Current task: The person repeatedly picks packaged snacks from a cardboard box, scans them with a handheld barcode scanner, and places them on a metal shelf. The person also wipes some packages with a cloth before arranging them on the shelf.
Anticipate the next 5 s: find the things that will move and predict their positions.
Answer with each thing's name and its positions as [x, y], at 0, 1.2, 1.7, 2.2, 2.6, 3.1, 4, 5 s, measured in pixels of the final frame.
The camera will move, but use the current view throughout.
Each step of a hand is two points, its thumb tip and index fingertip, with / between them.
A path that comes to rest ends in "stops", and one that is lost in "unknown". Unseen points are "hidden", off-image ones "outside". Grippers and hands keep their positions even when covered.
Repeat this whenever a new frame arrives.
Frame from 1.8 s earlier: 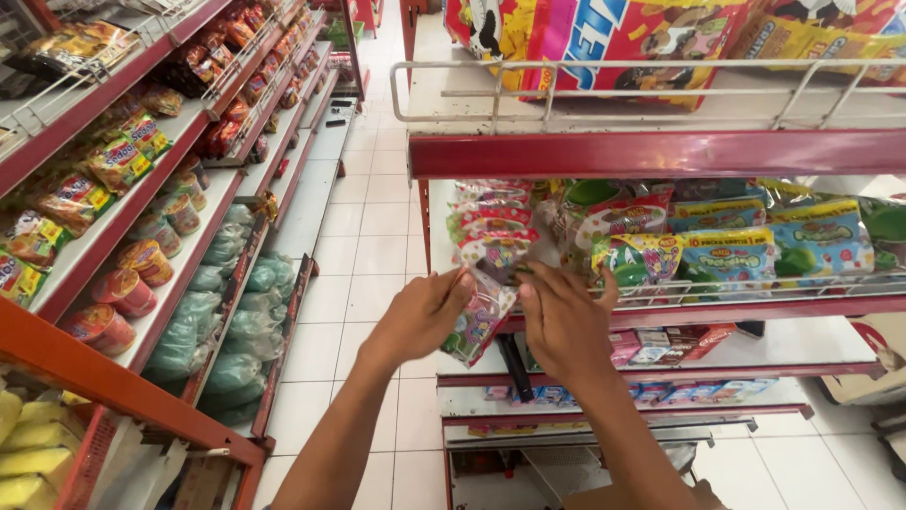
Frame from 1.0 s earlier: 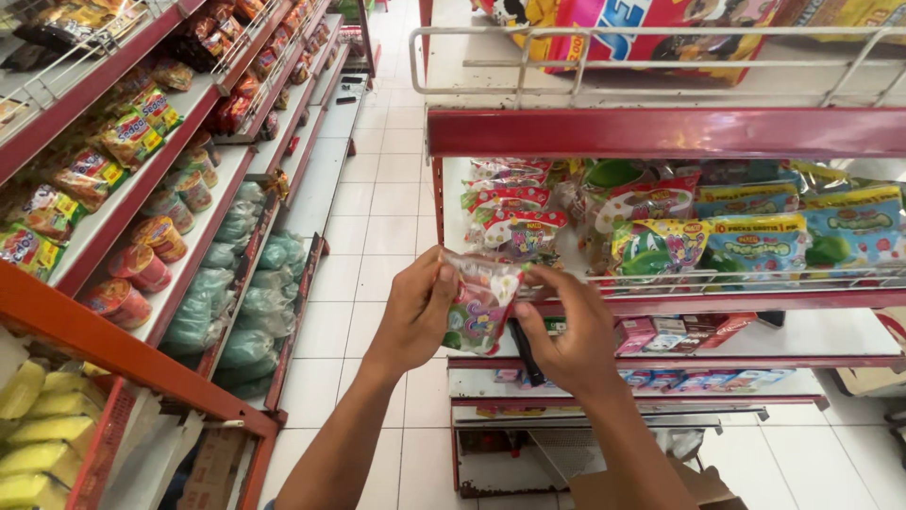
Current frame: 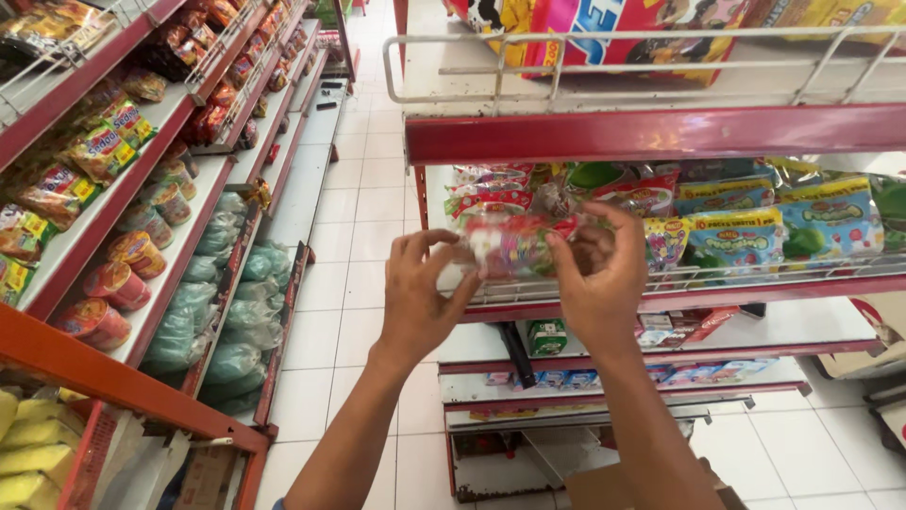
red and white jelly packet: [512, 249] [501, 218] stops
checkered cloth: hidden hidden [666, 458] [666, 458] [666, 458] [652, 446] [671, 460] [677, 455]
left hand: [477, 273]/[467, 258] [609, 408]/[611, 398] outside/[649, 500] [634, 458]/[656, 447] [648, 455]/[665, 431] [652, 455]/[669, 427] [655, 466]/[671, 443] [665, 453]/[665, 432]
right hand: [548, 238]/[582, 207] [628, 372]/[624, 361] outside [641, 486]/[647, 491] [657, 461]/[662, 466] [659, 455]/[644, 465] [658, 452]/[656, 452] [652, 457]/[643, 458]

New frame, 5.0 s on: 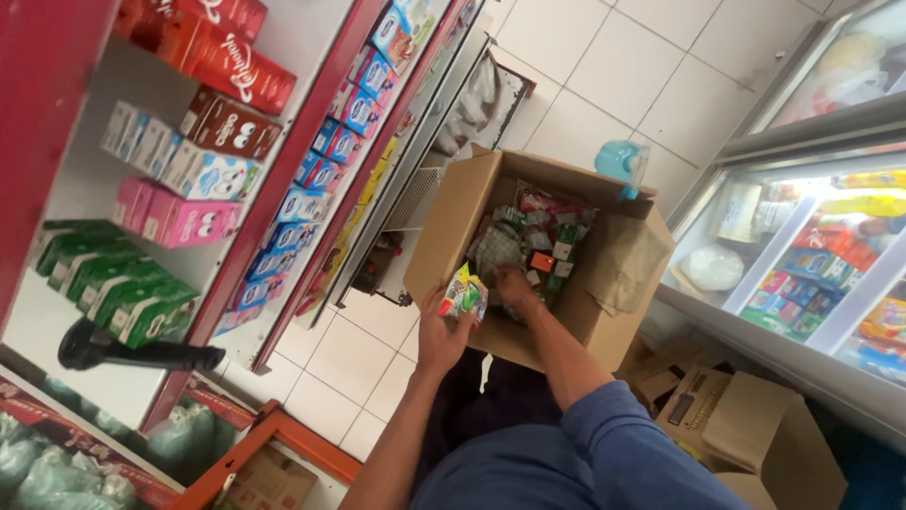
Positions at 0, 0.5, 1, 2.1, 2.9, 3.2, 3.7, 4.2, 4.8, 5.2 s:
yellow and green jelly packet: [464, 295] [457, 317] [448, 368] [449, 398] [423, 391] [406, 404] [360, 509] outside outside outside
checkered cloth: [497, 248] [507, 274] [477, 392] [426, 379] [450, 317] [490, 342] stops
left hand: [470, 313]/[456, 291] [446, 333]/[444, 313] [446, 362]/[447, 349] [396, 382]/[428, 357] [384, 404]/[403, 380] [377, 420]/[378, 394] outside outside outside outside
right hand: [488, 265]/[487, 266] [533, 298]/[533, 294] [503, 439]/[516, 426] [462, 430]/[452, 404] [463, 368]/[451, 341] [441, 409]/[432, 394] [381, 505]/[375, 484] outside outside outside

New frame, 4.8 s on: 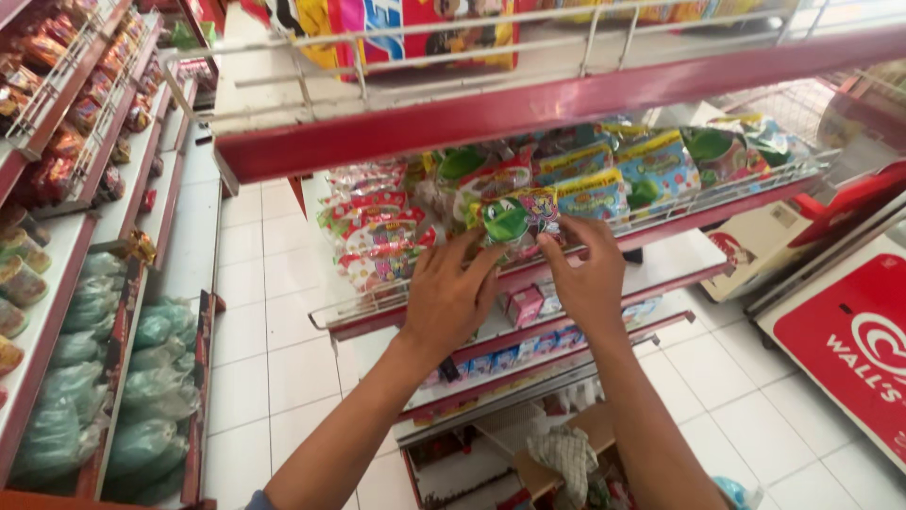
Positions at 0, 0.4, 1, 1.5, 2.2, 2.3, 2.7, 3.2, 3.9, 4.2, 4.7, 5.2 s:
yellow and green jelly packet: [515, 220] [503, 214] [495, 214] [498, 217] [506, 221] [506, 221] [506, 221] hidden hidden hidden hidden hidden
left hand: [493, 273]/[501, 245] [500, 278]/[501, 236] [500, 286]/[496, 238] [501, 284]/[487, 247] [506, 285]/[501, 253] [510, 289]/[503, 254] [589, 439]/[588, 433] [560, 501]/[571, 488] [583, 438]/[602, 426] [585, 439]/[594, 425] [592, 435]/[594, 423] [595, 436]/[611, 411]
right hand: [541, 237]/[560, 216] [538, 229]/[544, 224] [524, 251]/[535, 229] [527, 247]/[532, 231] [527, 258]/[532, 244] [531, 272]/[536, 244] [596, 430]/[590, 423] outside [606, 456]/[620, 451] [607, 440]/[623, 434] [603, 452]/[611, 445] [610, 443]/[618, 444]

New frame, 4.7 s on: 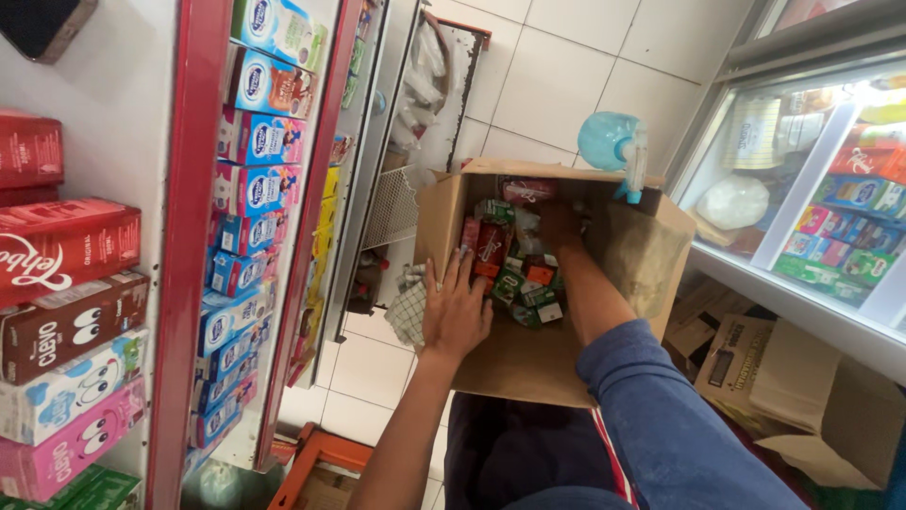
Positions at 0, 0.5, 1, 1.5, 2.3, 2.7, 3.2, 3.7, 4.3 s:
checkered cloth: [408, 310] [408, 310] [408, 310] [408, 310] [408, 310] [408, 310] [449, 396] outside outside
white jelly packet with red-orange top: hidden hidden [494, 286] [494, 273] [516, 293] [468, 373] [428, 448] outside outside
left hand: [487, 303]/[481, 283] [492, 300]/[484, 254] [489, 303]/[485, 276] [480, 285]/[474, 278] [505, 308]/[494, 288] [476, 401]/[466, 368] [417, 450]/[421, 436] outside outside
right hand: [535, 227]/[538, 208] [528, 230]/[537, 220] [506, 279]/[506, 275] [549, 200]/[547, 197] [544, 276]/[551, 271] [489, 353]/[485, 358] [464, 400]/[479, 392] outside outside

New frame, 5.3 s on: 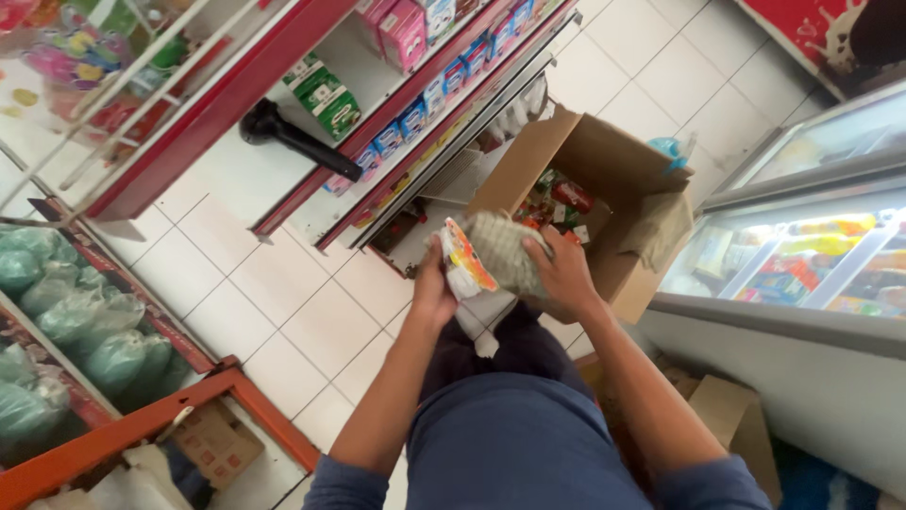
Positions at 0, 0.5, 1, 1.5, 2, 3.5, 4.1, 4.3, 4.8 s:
checkered cloth: [507, 252] [495, 217] [480, 255] stops
white jelly packet with red-orange top: [464, 262] [483, 269] [415, 278] [287, 313] [275, 323] [351, 302] [327, 271] [335, 269] [328, 273]
black handheld barcode scanner: [293, 137] [293, 137] [293, 137] [293, 137] [242, 287] [331, 306] [260, 348] [254, 356] [255, 359]
left hand: [431, 242]/[457, 239] [458, 261]/[469, 259] [418, 281]/[409, 267] [281, 318]/[285, 306] [237, 340]/[274, 314] [328, 289]/[338, 280] [288, 275]/[315, 274] [300, 277]/[325, 283] [294, 283]/[323, 275]
right hand: [528, 245]/[538, 248] [510, 245]/[508, 225] [456, 268]/[449, 257] [348, 244]/[347, 240] [304, 282]/[315, 280] [372, 300]/[385, 287] [346, 340]/[365, 335] [343, 350]/[365, 347] [343, 350]/[362, 333]

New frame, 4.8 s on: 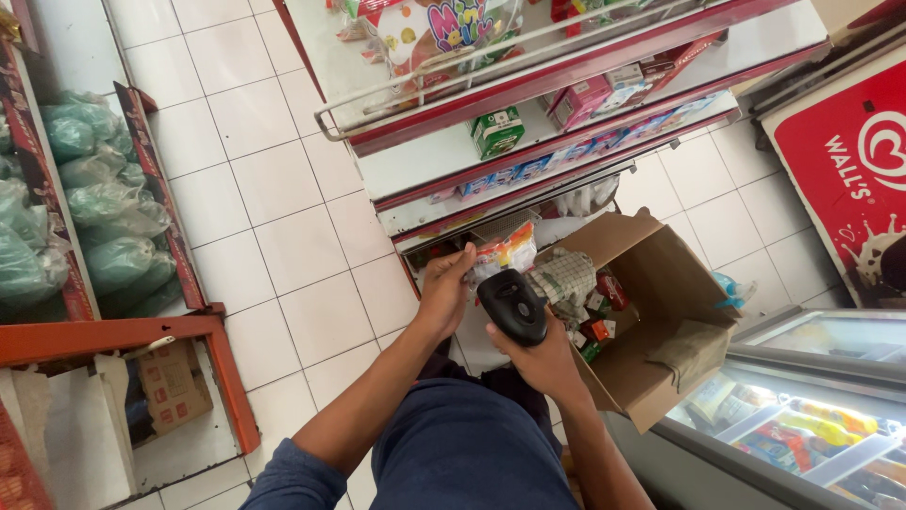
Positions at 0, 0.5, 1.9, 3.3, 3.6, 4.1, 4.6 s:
white jelly packet with red-orange top: [504, 254] [513, 275] [489, 60] [458, 43] [464, 41] [472, 15] [472, 15]
black handheld barcode scanner: [512, 306] [567, 264] [584, 144] [526, 90] [514, 103] [506, 122] [627, 235]
left hand: [470, 248]/[495, 253] [501, 324]/[508, 314] [466, 150]/[467, 120] [456, 125]/[432, 113] [454, 140]/[442, 104] [459, 149]/[444, 120] [591, 259]/[592, 251]
right hand: [491, 329]/[504, 321] [568, 261]/[547, 255] [539, 170]/[592, 105] [511, 144]/[544, 72] [504, 154]/[536, 66] [498, 167]/[526, 83] [594, 242]/[597, 227]

